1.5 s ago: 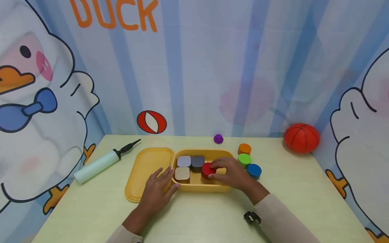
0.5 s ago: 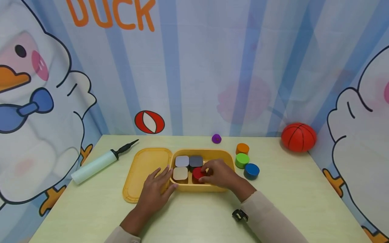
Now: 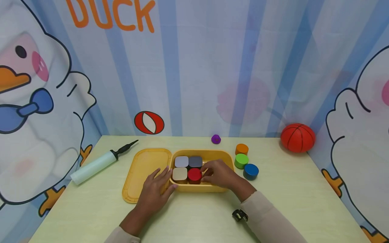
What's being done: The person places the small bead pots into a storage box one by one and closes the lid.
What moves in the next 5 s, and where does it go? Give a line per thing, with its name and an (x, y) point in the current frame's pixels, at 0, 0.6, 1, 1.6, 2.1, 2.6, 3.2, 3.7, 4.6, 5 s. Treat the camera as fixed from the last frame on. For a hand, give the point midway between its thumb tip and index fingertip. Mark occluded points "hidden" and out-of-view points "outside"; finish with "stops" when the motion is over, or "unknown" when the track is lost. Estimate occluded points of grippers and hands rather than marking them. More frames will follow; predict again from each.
blue round bead pot: (250, 171) (250, 171) (250, 171) (250, 171) (250, 171) (251, 172) (251, 172) (251, 172) (253, 165) (249, 161)
right hand: (200, 173) (209, 158) (222, 158) (236, 158) (245, 161) (247, 165) (246, 167) (247, 167) (249, 160) (247, 157)

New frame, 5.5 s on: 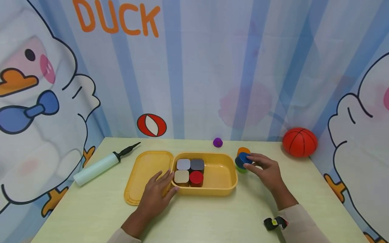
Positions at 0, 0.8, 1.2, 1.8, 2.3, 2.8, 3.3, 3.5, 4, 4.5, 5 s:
blue round bead pot: (243, 161) (229, 161) (222, 161) (217, 161) (214, 161) (214, 163) (212, 164) stops
right hand: (242, 158) (229, 160) (222, 160) (217, 159) (213, 158) (213, 160) (211, 161) (212, 161) (213, 161) (219, 155) (232, 152)

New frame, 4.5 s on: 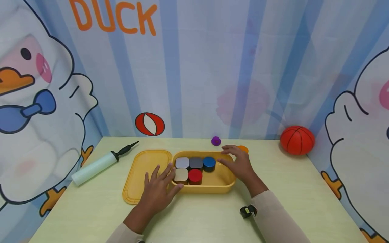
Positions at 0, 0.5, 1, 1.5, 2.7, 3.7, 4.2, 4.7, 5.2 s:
green round bead pot: (244, 163) (244, 163) (241, 162) (241, 162) (241, 161) (242, 153) (242, 151) (237, 154) (225, 161)
right hand: (217, 154) (230, 151) (237, 153) (236, 156) (236, 156) (238, 150) (238, 150) (235, 152) (224, 159)

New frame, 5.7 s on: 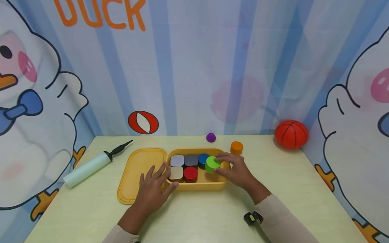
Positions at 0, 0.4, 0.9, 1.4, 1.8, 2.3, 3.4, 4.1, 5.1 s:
green round bead pot: (213, 165) (209, 168) (207, 172) stops
right hand: (212, 162) (208, 165) (206, 168) (206, 169) (206, 168) (208, 164) (231, 147) stops

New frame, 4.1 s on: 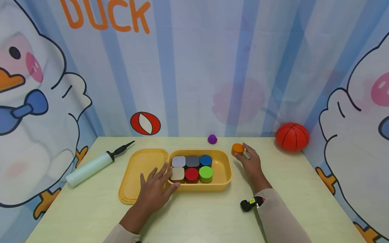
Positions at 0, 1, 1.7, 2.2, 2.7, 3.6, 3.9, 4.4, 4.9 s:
orange round bead pot: (238, 149) (238, 151) (237, 150) (233, 151) (226, 155) (219, 166) stops
right hand: (235, 146) (234, 148) (235, 147) (231, 148) (224, 153) (217, 162) stops

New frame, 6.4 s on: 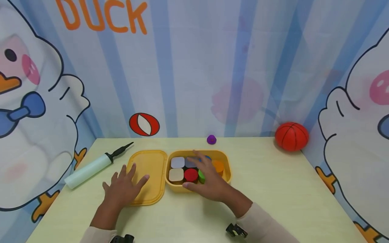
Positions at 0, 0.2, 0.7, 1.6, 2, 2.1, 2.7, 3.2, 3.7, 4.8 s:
yellow storage box lid: (144, 176) (144, 176) (144, 176) (144, 176) (144, 176) (144, 176) (142, 173) (138, 162) (143, 157) (178, 151)
left hand: (146, 166) (143, 167) (142, 168) (143, 172) (143, 172) (143, 172) (137, 167) (133, 160) (135, 155) (156, 150)
right hand: (185, 167) (174, 178) (159, 192) (158, 199) (157, 197) (156, 197) (153, 198) (153, 195) (161, 183) (204, 138)

